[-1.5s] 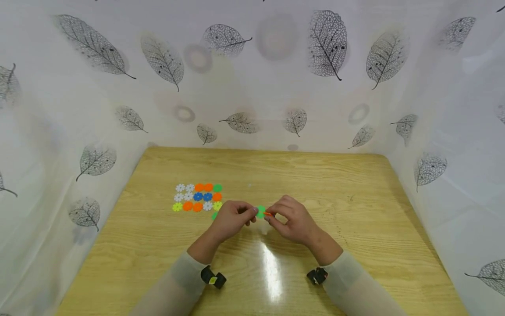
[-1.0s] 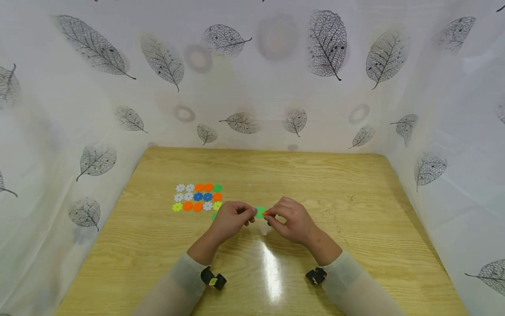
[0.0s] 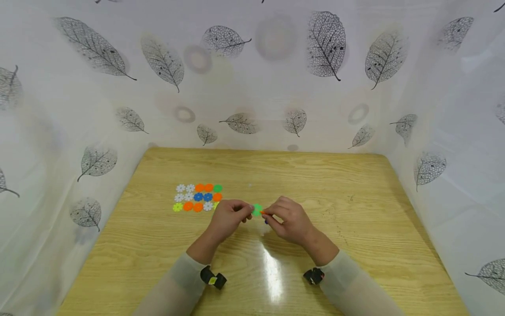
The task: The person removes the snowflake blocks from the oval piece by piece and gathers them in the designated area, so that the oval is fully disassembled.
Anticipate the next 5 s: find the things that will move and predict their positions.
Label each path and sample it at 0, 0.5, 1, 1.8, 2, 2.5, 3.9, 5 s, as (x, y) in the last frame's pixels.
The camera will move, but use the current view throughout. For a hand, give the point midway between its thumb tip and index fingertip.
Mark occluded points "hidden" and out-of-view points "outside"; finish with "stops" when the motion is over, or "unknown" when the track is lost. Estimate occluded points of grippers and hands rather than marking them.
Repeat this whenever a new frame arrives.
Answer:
green snowflake block: (256, 210) (236, 197) (221, 200) (207, 209) (206, 213) (207, 217) hidden (207, 217)
left hand: (253, 211) (232, 200) (216, 201) (201, 211) (201, 213) (201, 218) (222, 211) (262, 212)

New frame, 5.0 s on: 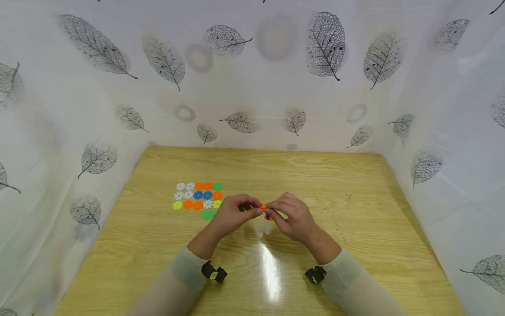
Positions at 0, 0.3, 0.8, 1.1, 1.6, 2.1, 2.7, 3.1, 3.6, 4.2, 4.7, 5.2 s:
orange snowflake block: (264, 208) (264, 207) (262, 207) (261, 207) (259, 207) (259, 207) (229, 194) (220, 196) (205, 201) (198, 210) (197, 213) (198, 215)
orange snowflake block: (271, 219) (271, 218) (274, 216) (275, 215) (274, 217) (274, 216) (281, 215) stops
left hand: (262, 209) (260, 209) (257, 208) (257, 208) (256, 210) (252, 208) (224, 196) (215, 197) (200, 202) (193, 212) (191, 215) (191, 216)

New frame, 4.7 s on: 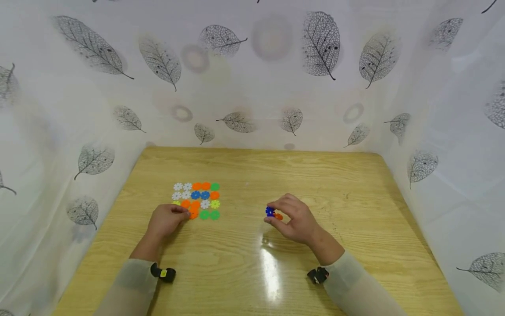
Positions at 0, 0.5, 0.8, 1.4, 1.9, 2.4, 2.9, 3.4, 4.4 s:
dark blue snowflake block: (270, 212) (270, 211) (269, 212) (268, 213) (266, 214) (264, 214) (262, 215) (255, 211) (230, 201)
orange snowflake block: (279, 217) (278, 217) (278, 217) (277, 217) (275, 217) (273, 218) (271, 219) (264, 213) (274, 205)
left hand: (188, 215) (188, 216) (190, 215) (217, 212) (247, 213) (259, 215) (258, 216) (252, 212) (226, 204)
right hand: (265, 215) (265, 215) (264, 215) (263, 217) (261, 217) (259, 217) (258, 218) (262, 216) (274, 209)

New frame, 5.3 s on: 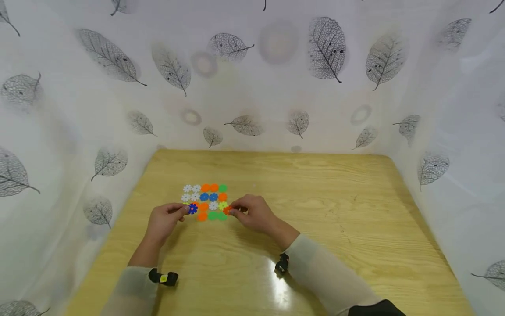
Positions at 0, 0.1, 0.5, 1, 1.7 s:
dark blue snowflake block: (193, 208) (188, 211) (182, 214) stops
orange snowflake block: (227, 210) (221, 212) (202, 211) (193, 216) (190, 215)
left hand: (188, 207) (184, 209) (178, 213) stops
right hand: (228, 212) (221, 213) (202, 211) (194, 213) (196, 215)

